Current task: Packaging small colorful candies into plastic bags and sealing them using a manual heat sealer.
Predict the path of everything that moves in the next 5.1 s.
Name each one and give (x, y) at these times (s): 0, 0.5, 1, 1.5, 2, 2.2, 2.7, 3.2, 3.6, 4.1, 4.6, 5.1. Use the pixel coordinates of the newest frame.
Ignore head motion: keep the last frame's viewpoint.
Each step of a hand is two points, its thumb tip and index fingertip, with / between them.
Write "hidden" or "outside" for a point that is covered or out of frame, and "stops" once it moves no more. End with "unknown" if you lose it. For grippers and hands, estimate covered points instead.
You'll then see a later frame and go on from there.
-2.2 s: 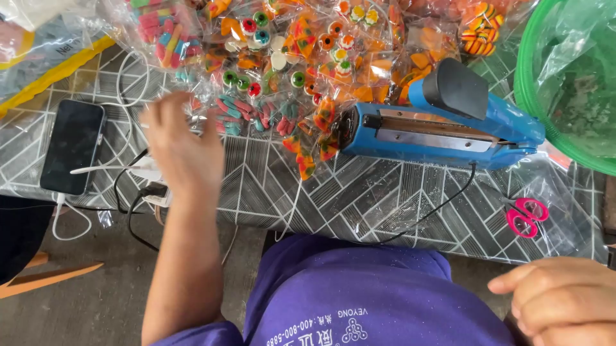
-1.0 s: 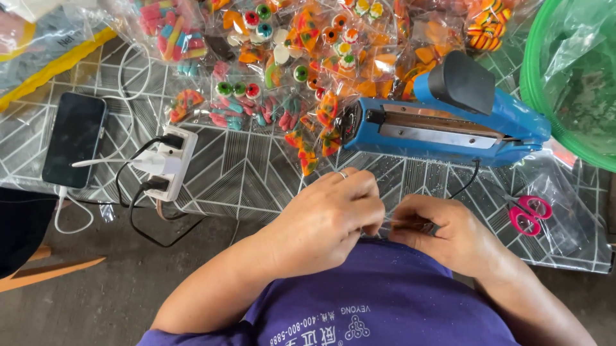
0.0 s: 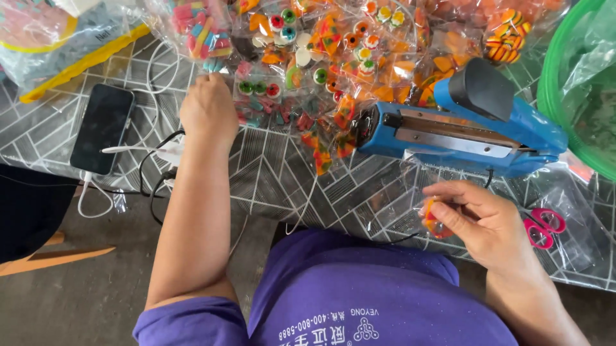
clear bag with pizza-slice gummy: (433, 213) (446, 217) (443, 217) (443, 214) (445, 212) (442, 211) (445, 217) (440, 213) (442, 213) (435, 207) (437, 182) (435, 159)
packet of three eyeball gummies: (259, 88) (259, 88) (259, 88) (269, 64) (275, 81) stops
packet of orange wedge gummies: (259, 26) (259, 26) (259, 26) (259, 26) (254, 25) (253, 24) (268, 24) (285, 24) (263, 34) stops
packet of pink and blue gummies: (214, 68) (181, 55) hidden hidden hidden hidden hidden hidden hidden hidden hidden hidden
left hand: (218, 111)/(216, 85) (172, 40)/(179, 31) (249, 104)/(236, 78) (260, 60)/(256, 39) (256, 54)/(287, 34) (246, 68)/(250, 59) (265, 46)/(282, 24) (274, 17)/outside (324, 65)/(319, 17) (432, 181)/(425, 183) (443, 210)/(433, 189) (438, 169)/(436, 168)
right hand: (435, 210)/(428, 192) (449, 213)/(442, 200) (446, 215)/(438, 201) (444, 212)/(438, 198) (444, 209)/(438, 198) (442, 207)/(435, 195) (447, 216)/(440, 203) (439, 211)/(433, 197) (442, 209)/(435, 197) (432, 194)/(427, 176) (452, 162)/(469, 163) (430, 169)/(439, 131)

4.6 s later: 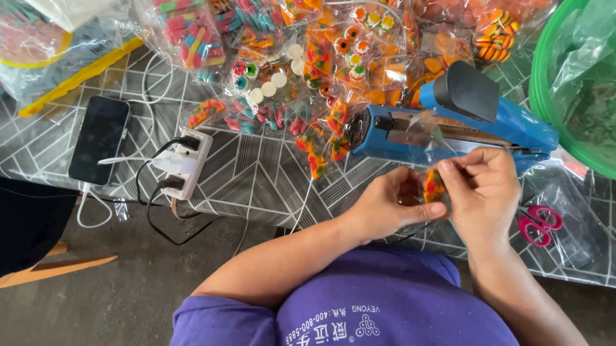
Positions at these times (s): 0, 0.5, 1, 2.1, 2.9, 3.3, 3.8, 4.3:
clear bag with pizza-slice gummy: (432, 183) (429, 160) (429, 154) (431, 157) (429, 155) (434, 152) (433, 153) (426, 160)
bag of striped gummy sticks: (191, 35) (191, 35) (189, 33) (225, 36) (212, 52) stops
left hand: (439, 210)/(429, 190) (433, 170)/(432, 168) (169, 38)/(118, 47) outside (437, 172)/(430, 175) (437, 170)/(431, 176) (433, 174)/(433, 179) (437, 169)/(429, 178)
right hand: (446, 162)/(464, 163) (424, 170)/(432, 133) (420, 154)/(433, 123) (423, 154)/(434, 124) (430, 149)/(429, 121) (440, 161)/(446, 139) (425, 168)/(450, 123) (412, 173)/(433, 124)

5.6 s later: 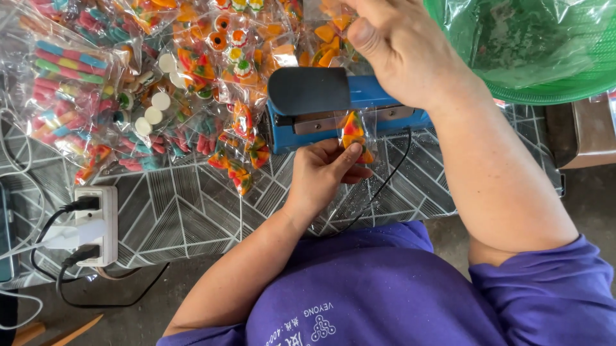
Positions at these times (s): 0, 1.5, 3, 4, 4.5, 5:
blue heat sealer: (351, 108) (357, 109) (354, 112) (367, 104) stops
right hand: (356, 42)/outside (326, 57)/outside (319, 58)/(337, 24) unknown

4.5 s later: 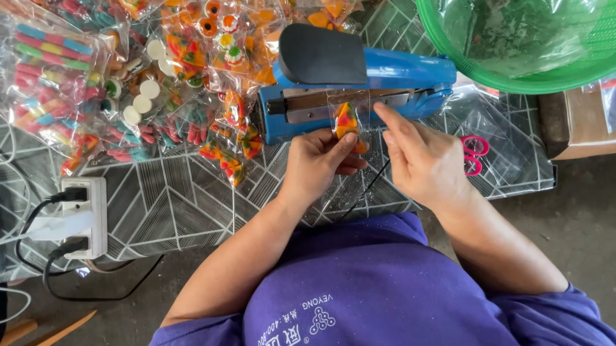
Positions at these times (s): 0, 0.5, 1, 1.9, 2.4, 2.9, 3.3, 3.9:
clear bag with pizza-slice gummy: (346, 122) (346, 122) (345, 120) (348, 124) (349, 142) (351, 153) (368, 179) (355, 129)
left hand: (355, 133)/(355, 143) (354, 130)/(355, 142) (353, 130)/(356, 138) (354, 137)/(354, 139) (348, 157)/(328, 122) (348, 153)/(349, 146) (361, 187)/(360, 185) (360, 151)/(362, 151)
right hand: (388, 130)/(374, 104) (381, 116)/(364, 86) (376, 114)/(363, 83) (368, 112)/(368, 90) (376, 139)/(383, 126) (372, 150)/(371, 139) (382, 180)/(384, 184) (373, 106)/(377, 93)

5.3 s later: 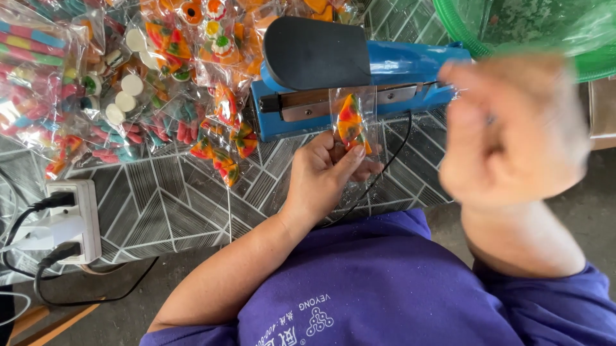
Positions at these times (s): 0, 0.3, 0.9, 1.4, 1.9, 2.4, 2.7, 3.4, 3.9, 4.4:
blue heat sealer: (358, 84) (352, 92) (347, 92) (348, 94) (344, 92) (353, 92) (362, 89) stops
left hand: (360, 147)/(363, 144) (360, 147)/(362, 144) (361, 146)/(362, 141) (361, 142)/(368, 154) (373, 138)/(369, 153) (369, 136)/(362, 137) (366, 141)/(369, 141) stops
right hand: (468, 93)/(451, 74) (329, 14)/(354, 26) (311, 24)/(310, 10) (307, 28)/(305, 26) (301, 16)/(313, 34) (318, 8)/(327, 18) (466, 15)/outside (395, 116)/(369, 86) (362, 122)/(331, 95) (398, 124)/(387, 105)

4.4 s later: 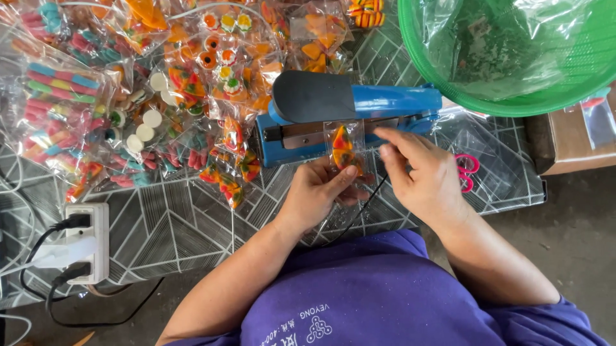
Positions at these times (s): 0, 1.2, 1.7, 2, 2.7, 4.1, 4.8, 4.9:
clear bag with pizza-slice gummy: (343, 151) (347, 171) (341, 172) (339, 172) (351, 195) (323, 205) (319, 236) (321, 235)
pink-handled scissors: (465, 171) (465, 171) (465, 171) (465, 171) (465, 171) (448, 174) (483, 177) (481, 204)
left hand: (359, 164)/(361, 168) (351, 201)/(337, 179) (342, 183)/(329, 171) (335, 181)/(327, 170) (333, 174)/(304, 145) (320, 193)/(314, 159) (330, 210)/(338, 162) (335, 211)/(344, 163)
right hand: (384, 147)/(374, 131) (341, 168)/(341, 161) (349, 171)/(353, 158) (344, 185)/(346, 180) (352, 182)/(345, 173) (452, 159)/(448, 153) (487, 193)/(477, 161) (477, 223)/(462, 185)

